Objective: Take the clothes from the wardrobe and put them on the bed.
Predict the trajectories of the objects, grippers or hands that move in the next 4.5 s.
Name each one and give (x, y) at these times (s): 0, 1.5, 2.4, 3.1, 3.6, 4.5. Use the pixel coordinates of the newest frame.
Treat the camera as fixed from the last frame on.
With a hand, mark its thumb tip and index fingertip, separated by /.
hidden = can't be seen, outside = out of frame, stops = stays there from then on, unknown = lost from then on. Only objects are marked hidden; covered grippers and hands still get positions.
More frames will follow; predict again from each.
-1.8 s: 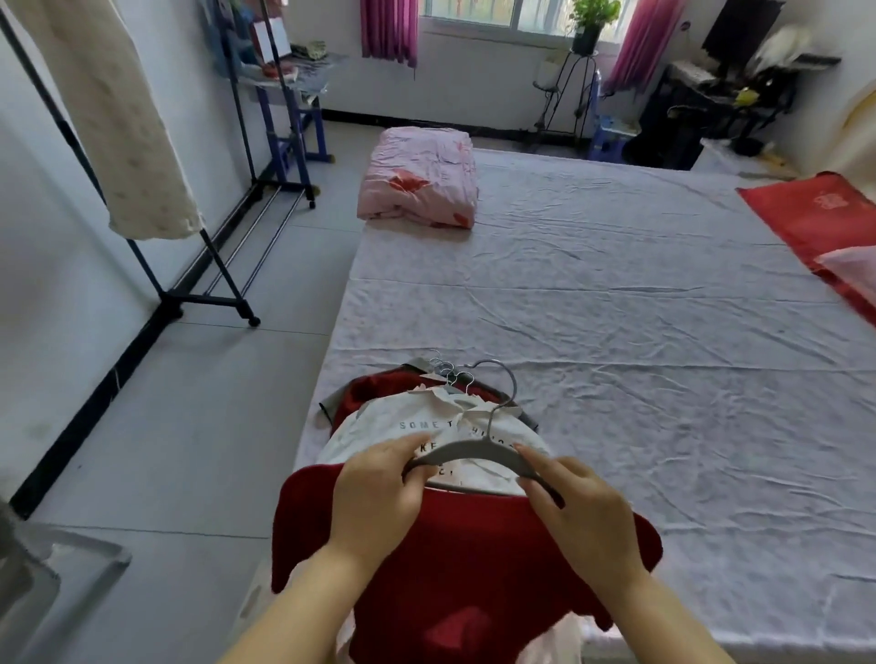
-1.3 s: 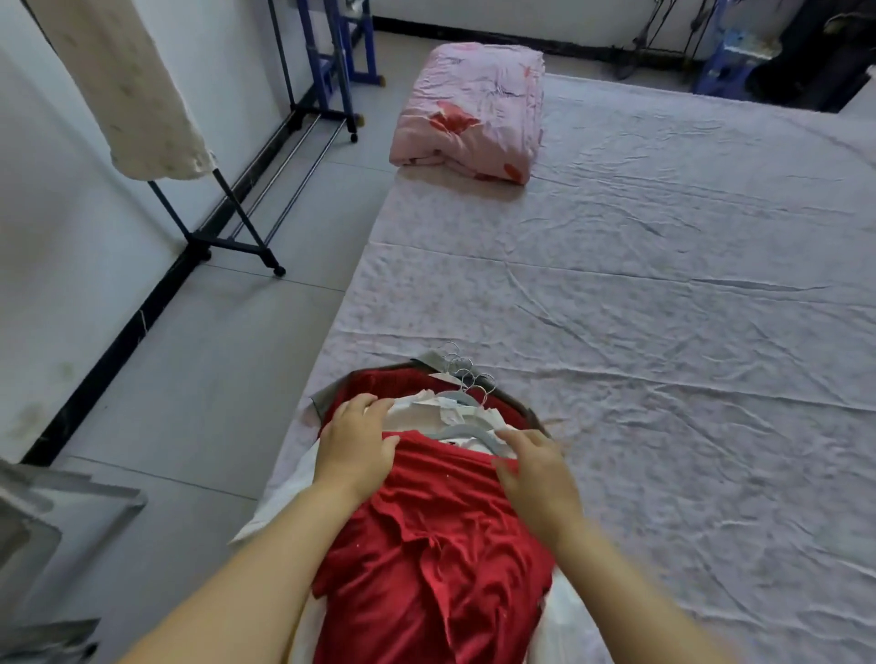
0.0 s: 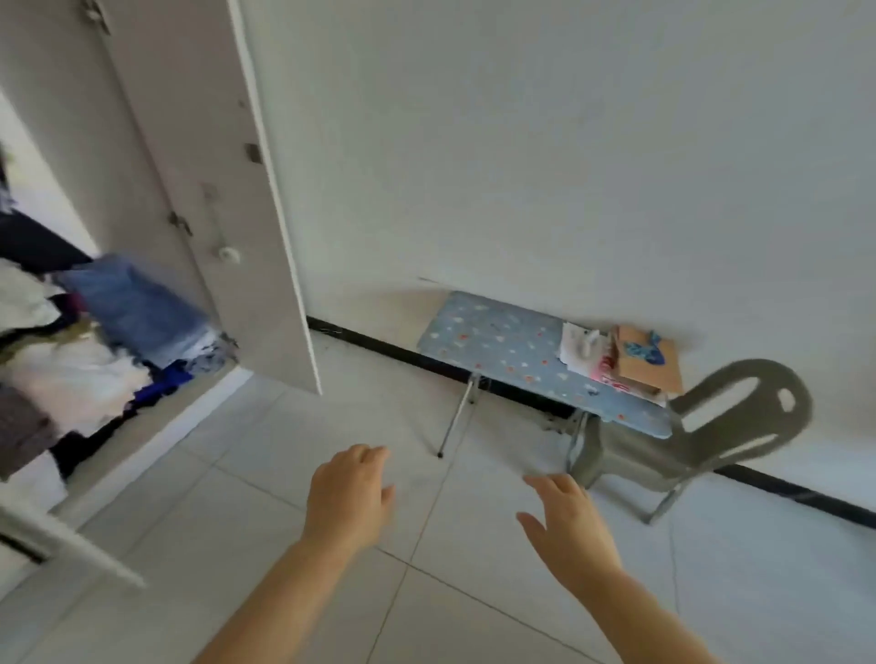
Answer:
left hand: (396, 470)/(389, 435) outside outside outside outside outside
right hand: (516, 503)/(522, 463) (73, 185)/(56, 164) outside outside outside outside

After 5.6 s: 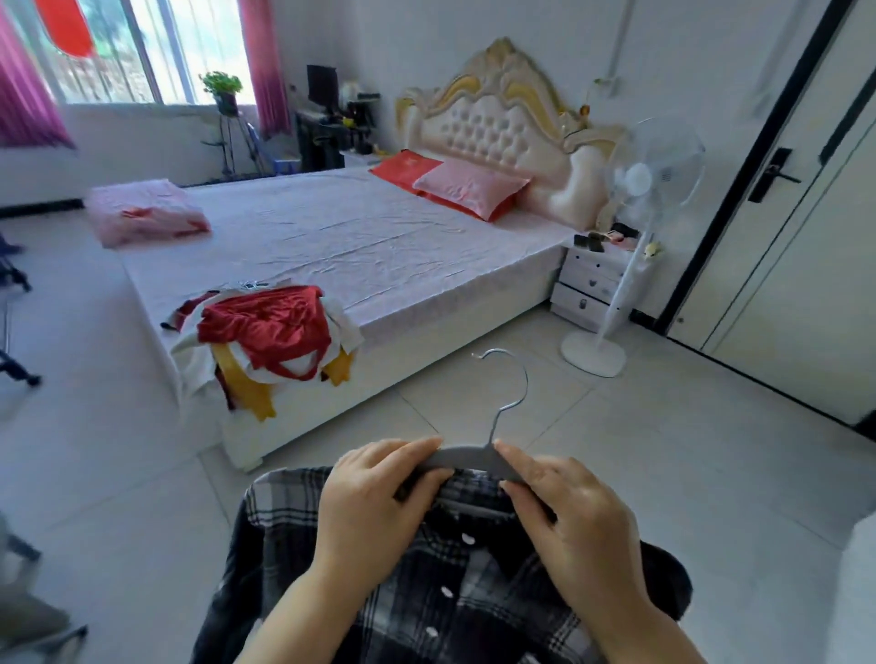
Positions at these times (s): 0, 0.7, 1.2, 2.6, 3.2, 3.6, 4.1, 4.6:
black and white plaid shirt on hanger: (452, 596) (363, 364) (321, 299) (268, 291) (231, 299) (231, 299) hidden hidden
left hand: (445, 466)/(438, 442) (326, 287)/(316, 272) (285, 230)/(277, 219) (229, 233)/(218, 232) (181, 247)/(158, 248) (205, 335)/(176, 348) (328, 475)/(323, 511) outside
right hand: (506, 490)/(500, 439) (358, 284)/(347, 252) (311, 228)/(300, 204) (257, 235)/(250, 234) (208, 240)/(192, 238) (192, 300)/(158, 301) (242, 446)/(200, 476) outside

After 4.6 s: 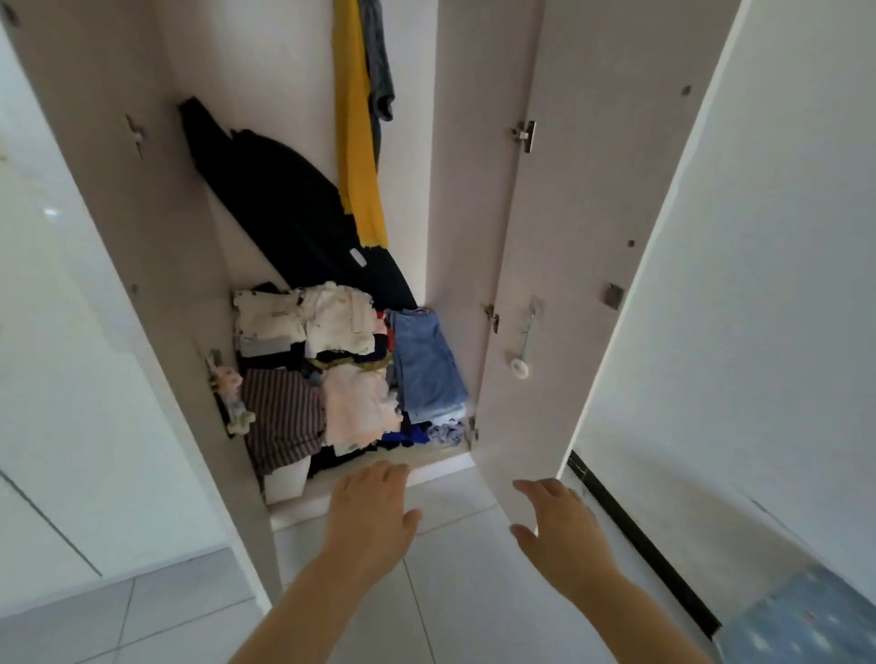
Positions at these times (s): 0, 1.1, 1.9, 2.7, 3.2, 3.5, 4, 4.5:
yellow ribbed sweater on hanger: (356, 116) (356, 116) (356, 116) (347, 65) (348, 46) (323, 84) (275, 197) (279, 307)
left hand: (422, 495)/(411, 452) (350, 145)/(335, 122) (314, 51)/(303, 24) (304, 27)/outside (309, 20)/outside (284, 15)/outside (257, 132)/(231, 123) (283, 246)/(257, 251)
right hand: (506, 514)/(508, 467) (364, 135)/(353, 108) outside outside outside outside (266, 115)/(255, 98) (270, 222)/(245, 209)

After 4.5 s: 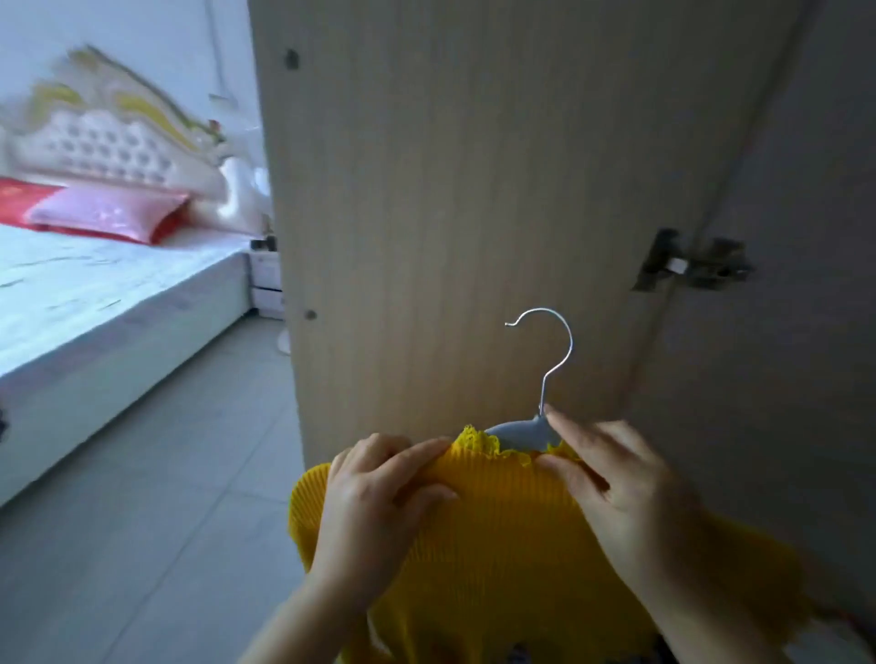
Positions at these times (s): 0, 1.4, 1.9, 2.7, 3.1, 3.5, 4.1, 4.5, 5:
yellow ribbed sweater on hanger: (506, 568) outside outside outside outside outside hidden hidden hidden
left hand: (454, 483)/(447, 442) outside outside outside outside outside outside outside outside
right hand: (538, 461)/(544, 407) outside outside outside outside outside outside outside outside

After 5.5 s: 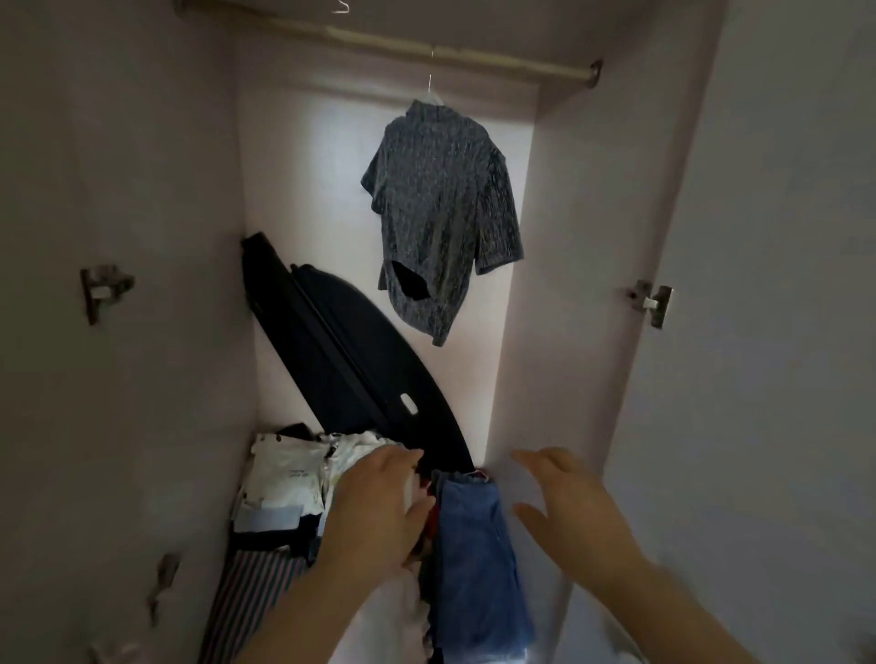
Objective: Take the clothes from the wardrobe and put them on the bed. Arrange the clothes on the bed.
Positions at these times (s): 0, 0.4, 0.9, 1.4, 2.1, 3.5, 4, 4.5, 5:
dark gray short-sleeve top on hanger: (438, 212) (438, 212) (446, 215) (415, 196) (336, 303) hidden hidden hidden hidden
left hand: (432, 488)/(423, 439) (414, 285)/(407, 254) (408, 207)/(402, 179) (386, 213)/(382, 184) (298, 246)/(271, 227) unknown
right hand: (510, 491)/(503, 437) (453, 270)/(450, 238) (439, 119)/(434, 92) (431, 97)/(441, 116) (331, 230)/(328, 229) unknown

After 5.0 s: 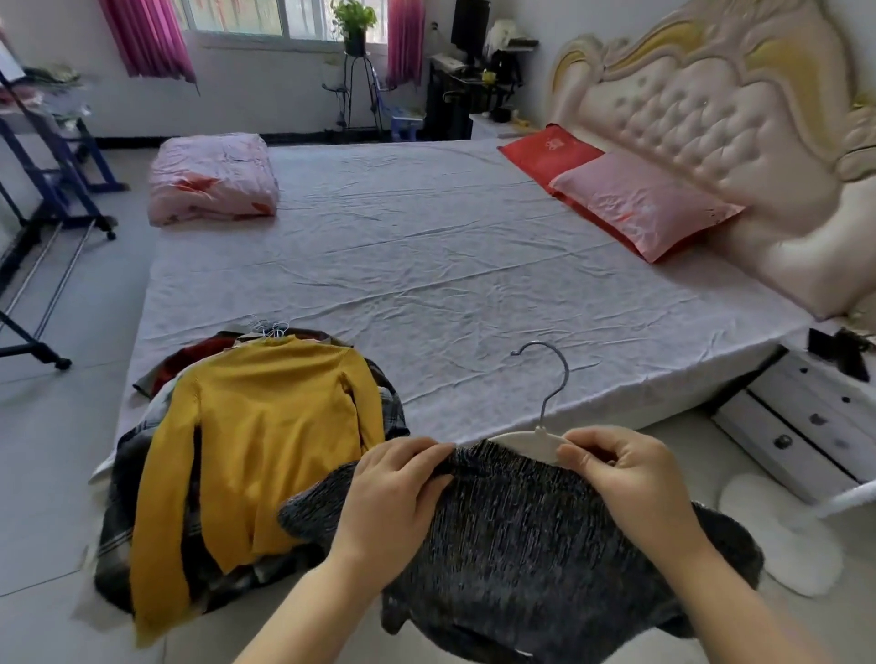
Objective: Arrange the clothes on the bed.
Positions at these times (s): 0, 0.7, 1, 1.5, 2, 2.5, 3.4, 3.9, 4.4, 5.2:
yellow ribbed sweater on hanger: (267, 445) (267, 445) (267, 445) (267, 445) (267, 445) (267, 445) (287, 447) (283, 434) (326, 367) (483, 332)
dark gray short-sleeve top on hanger: (520, 555) (502, 408) (489, 401) (472, 412) stops
left hand: (442, 477)/(447, 449) (473, 327)/(473, 314) (448, 301)/(447, 292) (419, 297)/(410, 288) (416, 307)/(406, 300) (350, 316)/(336, 308) (272, 353)/(262, 345) (260, 330)/(249, 320) (297, 285)/(284, 274) (483, 238)/(482, 237)
right hand: (549, 450)/(552, 447) (525, 301)/(525, 293) (491, 275)/(492, 271) (446, 281)/(445, 278) (452, 307)/(446, 307) (392, 303)/(387, 303) (277, 331)/(281, 339) (271, 321)/(272, 324) (316, 265)/(312, 255) (526, 253)/(523, 248)

